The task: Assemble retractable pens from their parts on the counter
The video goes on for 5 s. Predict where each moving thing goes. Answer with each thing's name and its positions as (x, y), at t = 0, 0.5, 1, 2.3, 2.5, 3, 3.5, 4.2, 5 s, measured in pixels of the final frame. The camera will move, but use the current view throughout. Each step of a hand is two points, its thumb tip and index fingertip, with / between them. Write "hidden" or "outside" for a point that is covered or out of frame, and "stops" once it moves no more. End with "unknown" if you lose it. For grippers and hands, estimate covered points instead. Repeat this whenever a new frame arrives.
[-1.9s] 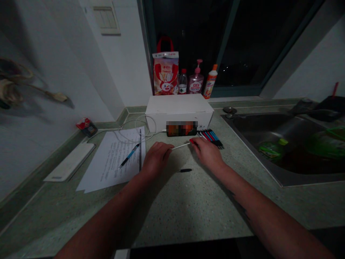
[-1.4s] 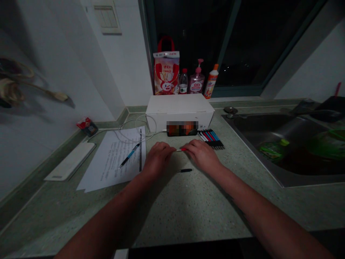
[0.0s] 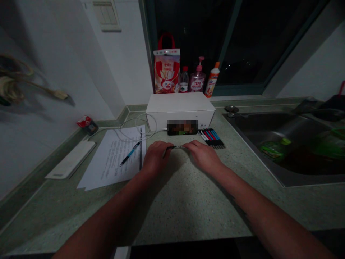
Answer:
red pen barrel: (187, 147) (184, 152) (185, 152) (185, 150) (185, 152) (186, 144) (187, 149) (187, 149) (192, 138)
black pen grip section: (171, 147) (174, 153) (173, 152) (174, 150) (175, 152) (175, 148) (183, 161) (184, 161) (189, 150)
left hand: (168, 149)/(173, 148) (174, 154)/(177, 154) (173, 152)/(174, 153) (172, 150)/(173, 151) (171, 152)/(173, 152) (170, 151)/(170, 152) (182, 170)/(182, 171) (182, 169)/(182, 169) (180, 164)/(184, 158)
right hand: (191, 150)/(183, 148) (183, 154)/(180, 154) (183, 152)/(180, 153) (183, 152)/(180, 152) (184, 152)/(180, 153) (190, 142)/(190, 140) (186, 144)/(191, 139) (187, 143)/(192, 138) (187, 142)/(184, 138)

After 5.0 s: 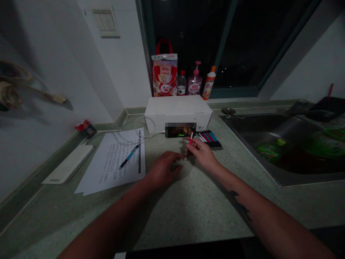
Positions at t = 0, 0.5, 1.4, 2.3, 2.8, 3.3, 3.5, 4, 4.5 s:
red pen barrel: (191, 140) (215, 136) (223, 138) (220, 137) (218, 137) stops
black pen grip section: (188, 153) (202, 150) (225, 147) (224, 145) stops
blue pen barrel: (133, 151) (133, 151) (179, 155) (179, 155) (185, 154) stops
black pen grip section: (123, 164) (123, 164) (168, 158) (167, 153) (171, 154) stops
left hand: (179, 167)/(182, 160) (170, 158)/(174, 151) (172, 159)/(174, 157) (169, 155)/(173, 154) (171, 156)/(176, 153) (172, 157)/(175, 160) (172, 155)/(173, 164) (172, 155)/(172, 161) (171, 155)/(173, 159)
right hand: (186, 144)/(183, 140) (215, 138)/(213, 136) (179, 158)/(176, 152) (223, 141)/(226, 143) (205, 136)/(203, 138) (183, 157)/(180, 158) (183, 156)/(181, 157) stops

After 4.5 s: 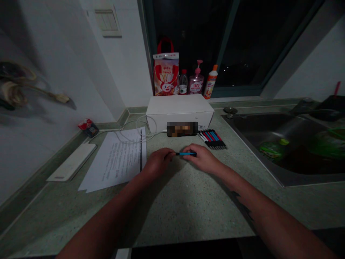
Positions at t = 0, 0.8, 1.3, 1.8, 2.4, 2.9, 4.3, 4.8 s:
blue pen barrel: (187, 154) (190, 147) (191, 144) (185, 153) (187, 147) (187, 159) (182, 159) (183, 160)
white ink refill: hidden (181, 148) (181, 154) (183, 160) (183, 160) hidden (177, 154) (181, 152)
left hand: (173, 154)/(174, 158) (169, 150)/(171, 156) (171, 156)/(171, 155) (179, 156)/(180, 159) (176, 157)/(177, 157) (177, 168)/(179, 168) (167, 156)/(168, 158) (169, 155)/(172, 151)
right hand: (184, 155)/(182, 154) (190, 147)/(188, 147) (189, 146)/(186, 144) (186, 153)/(180, 152) (187, 150)/(184, 147) (187, 164)/(187, 162) (184, 160)/(182, 157) (188, 152)/(187, 154)

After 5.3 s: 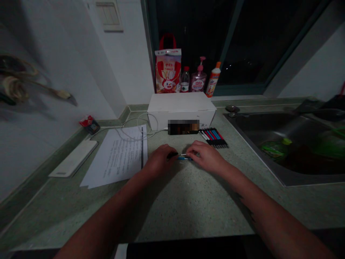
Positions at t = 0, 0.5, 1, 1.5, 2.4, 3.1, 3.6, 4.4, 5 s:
black pen grip section: (173, 155) (170, 155) (171, 156) (177, 157) (180, 151) (184, 153) (183, 166) (183, 175) (186, 163)
white ink refill: (184, 155) (183, 160) (183, 165) (187, 167) stops
left hand: (174, 156)/(176, 156) (172, 157)/(174, 157) (174, 158)/(175, 159) (181, 160)/(179, 159) (175, 152)/(175, 157) (177, 156)/(177, 158) (166, 155)/(169, 157) (167, 157)/(170, 159) (171, 156)/(174, 155)
right hand: (188, 154)/(187, 156) (193, 160)/(191, 163) (187, 164)/(186, 162) (185, 158)/(183, 158) (185, 152)/(184, 153) (184, 156)/(181, 154) (181, 170)/(179, 168) (185, 160)/(184, 160) (185, 166)/(184, 164)

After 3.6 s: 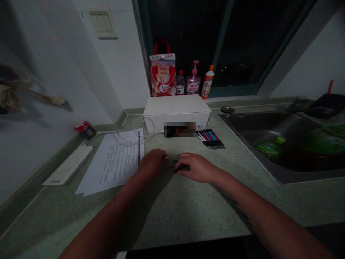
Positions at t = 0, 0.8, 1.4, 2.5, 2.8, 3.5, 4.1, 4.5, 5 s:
black pen grip section: (180, 168) (181, 178) (183, 166) (181, 154) (181, 154) (180, 154) (178, 156) (168, 155) (170, 155)
left hand: (163, 159)/(166, 160) (164, 160)/(167, 162) (168, 159)/(171, 158) (174, 157)/(174, 157) (174, 156)/(174, 156) (173, 155)/(173, 155) (175, 158)/(175, 158) (162, 155)/(163, 156) (170, 167)/(171, 168)
right hand: (178, 173)/(176, 171) (182, 162)/(181, 163) (182, 168)/(181, 167) (180, 158)/(179, 153) (180, 158)/(179, 151) (180, 157)/(179, 154) (180, 156)/(181, 160) (187, 165)/(186, 166) (189, 167)/(188, 169)

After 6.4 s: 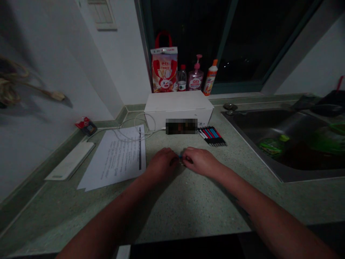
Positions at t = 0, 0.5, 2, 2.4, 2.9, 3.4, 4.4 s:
blue pen barrel: (181, 157) (183, 157) (195, 140) (192, 142) (183, 147) (189, 148) (185, 153)
white ink refill: (182, 164) (185, 165) (185, 152) (181, 145) (175, 146) (180, 148) hidden
left hand: (176, 162)/(177, 162) (170, 157)/(172, 159) (172, 154)/(177, 154) (168, 149)/(174, 147) (170, 149)/(171, 141) (167, 151)/(169, 151) (174, 153)/(176, 153)
right hand: (185, 161)/(184, 161) (188, 157)/(187, 156) (196, 144)/(191, 138) (194, 145)/(188, 141) (189, 152)/(179, 147) (192, 149)/(185, 148) (184, 155)/(182, 153)

